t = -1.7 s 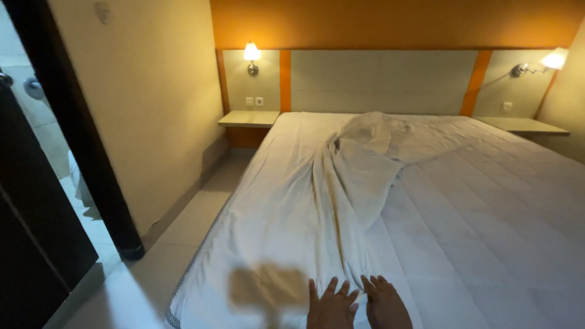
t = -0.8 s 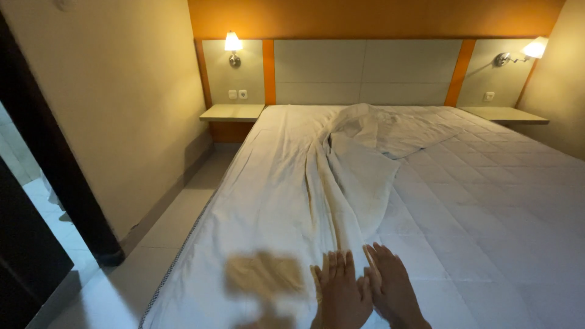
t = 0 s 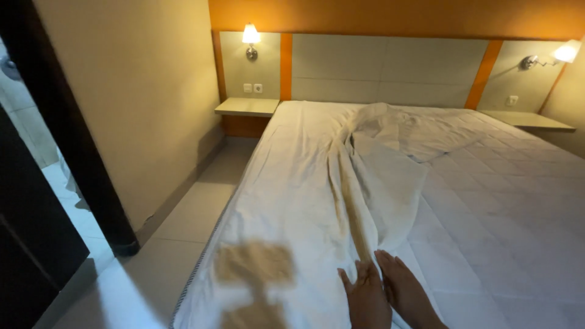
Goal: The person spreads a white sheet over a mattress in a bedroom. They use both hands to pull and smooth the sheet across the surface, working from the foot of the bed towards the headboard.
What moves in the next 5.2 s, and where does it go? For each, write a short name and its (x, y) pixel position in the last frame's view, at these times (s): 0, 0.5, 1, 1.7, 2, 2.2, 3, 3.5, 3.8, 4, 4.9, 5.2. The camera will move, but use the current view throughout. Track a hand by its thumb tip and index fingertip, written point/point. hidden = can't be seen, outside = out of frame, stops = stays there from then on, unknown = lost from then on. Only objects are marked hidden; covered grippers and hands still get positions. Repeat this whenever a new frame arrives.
white bed sheet: (338, 187) (326, 193) (316, 193) (314, 199) (314, 195) (314, 193) (326, 204) (343, 215) (346, 203) (338, 193) (355, 197) (357, 200)
left hand: (378, 282)/(371, 262) (335, 288)/(323, 271) (332, 301)/(321, 270) (332, 301)/(329, 278) (335, 302)/(328, 279) (337, 297)/(327, 278) (340, 315)/(336, 293) (349, 318)/(343, 286) (386, 302)/(370, 265) (393, 280)/(379, 250) (417, 287)/(403, 272) (453, 303)/(433, 281)
right hand: (384, 279)/(378, 253) (337, 287)/(333, 265) (353, 284)/(357, 262) (349, 287)/(347, 273) (348, 293)/(351, 276) (347, 291)/(351, 275) (349, 310)/(355, 294) (365, 307)/(369, 290) (394, 273)/(387, 261) (397, 257)/(385, 238) (425, 274)/(411, 259) (458, 288)/(448, 271)

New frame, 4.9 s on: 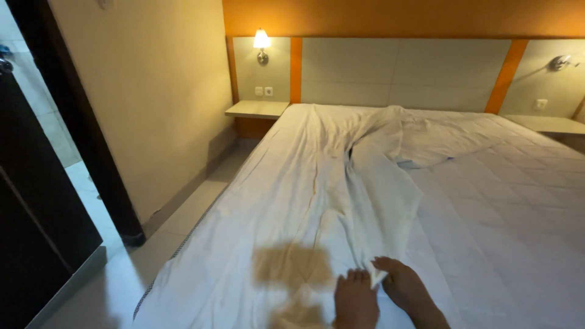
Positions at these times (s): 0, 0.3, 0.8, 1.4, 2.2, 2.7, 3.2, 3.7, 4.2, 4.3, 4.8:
white bed sheet: (324, 196) (326, 200) (316, 209) (305, 206) (301, 193) (295, 200) (311, 205) (317, 193) (313, 193) (313, 190) (300, 186)
left hand: (376, 291)/(365, 275) (411, 309)/(395, 286) (327, 300)/(315, 278) (326, 303)/(318, 280) (338, 300)/(334, 286) (315, 312)/(308, 289) (324, 313)/(317, 289) (385, 307)/(370, 279) (360, 280)/(351, 266) (350, 276)/(342, 264) (301, 296)/(289, 274)
right hand: (388, 278)/(376, 262) (417, 294)/(409, 277) (337, 290)/(337, 275) (335, 292)/(333, 278) (339, 298)/(339, 280) (314, 312)/(318, 289) (368, 305)/(365, 286) (385, 277)/(394, 259) (379, 259)/(376, 245) (361, 252)/(358, 240) (289, 254)/(286, 238)

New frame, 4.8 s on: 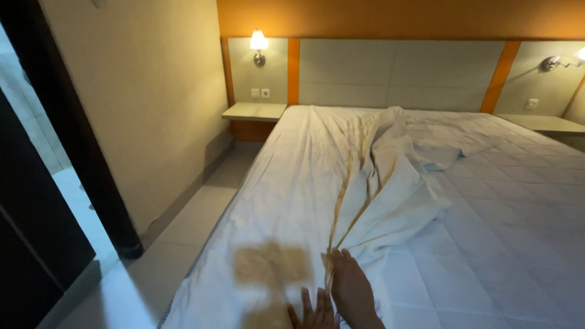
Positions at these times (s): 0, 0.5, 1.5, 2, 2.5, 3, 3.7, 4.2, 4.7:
white bed sheet: (334, 196) (336, 196) (340, 192) (353, 212) (372, 223) (374, 212) (365, 203) (362, 204) (356, 203)
left hand: (338, 313)/(325, 290) (333, 316)/(321, 292) (372, 297)/(351, 274) (410, 322)/(396, 306) outside outside/(463, 301) (477, 304)/(463, 283) (411, 290)/(398, 266) (394, 298)/(379, 275)
right hand: (334, 271)/(328, 253) (346, 275)/(340, 257) (378, 275)/(359, 254) (417, 302)/(402, 286) outside/(473, 310) (513, 308)/(501, 282) (480, 278)/(469, 254) (417, 272)/(416, 247) (400, 275)/(397, 253)

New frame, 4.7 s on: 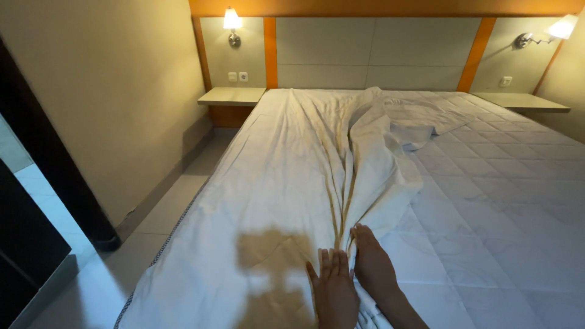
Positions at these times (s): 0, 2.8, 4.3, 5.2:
white bed sheet: (318, 183) (327, 149) (301, 166) (296, 168)
left hand: (352, 272)/(340, 251) (380, 240)/(363, 221) (325, 222)/(320, 205) (293, 234)/(283, 214)
right hand: (358, 249)/(356, 229) (391, 234)/(390, 217) (332, 211)/(333, 188) (305, 214)/(306, 194)

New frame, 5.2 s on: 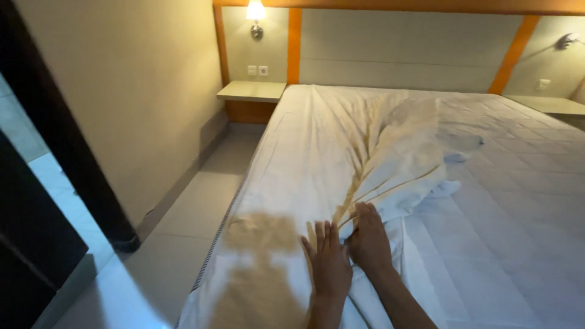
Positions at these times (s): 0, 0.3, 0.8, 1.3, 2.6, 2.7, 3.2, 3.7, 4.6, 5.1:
white bed sheet: (347, 178) (356, 175) (360, 182) (356, 188) (376, 205) (380, 204) (394, 204) (410, 205) (412, 200) (424, 201)
left hand: (344, 249)/(333, 227) (391, 258)/(390, 234) (388, 267)/(381, 247) (382, 274)/(378, 256) (464, 320)/(458, 320) (487, 328)/outside outside outside/(521, 301) outside outside
right hand: (357, 228)/(358, 207) (401, 242)/(411, 220) (392, 254)/(393, 239) (394, 264)/(399, 246) (469, 320)/(466, 301) (485, 325)/(481, 306) outside/(543, 326) (540, 310)/(543, 282) outside/(553, 305) outside

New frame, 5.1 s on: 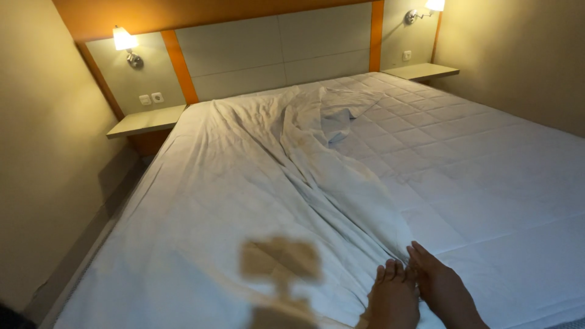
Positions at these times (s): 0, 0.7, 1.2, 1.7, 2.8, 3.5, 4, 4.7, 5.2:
white bed sheet: (270, 192) (255, 202) (252, 206) (237, 218) (230, 201) (219, 200) (217, 205) (226, 202) (215, 210)
left hand: (415, 291)/(408, 264) (312, 296)/(299, 267) (309, 306)/(293, 279) (283, 315)/(277, 287) outside/(222, 313) (223, 293)/(213, 274) (225, 300)/(213, 276) (226, 292)/(213, 269) (222, 297)/(212, 274)
right hand: (414, 266)/(411, 246) (320, 287)/(319, 266) (316, 303)/(318, 271) (305, 312)/(299, 278) outside/(239, 309) (249, 278)/(253, 255) (250, 282)/(254, 255) (247, 273)/(252, 257) (247, 279)/(250, 261)

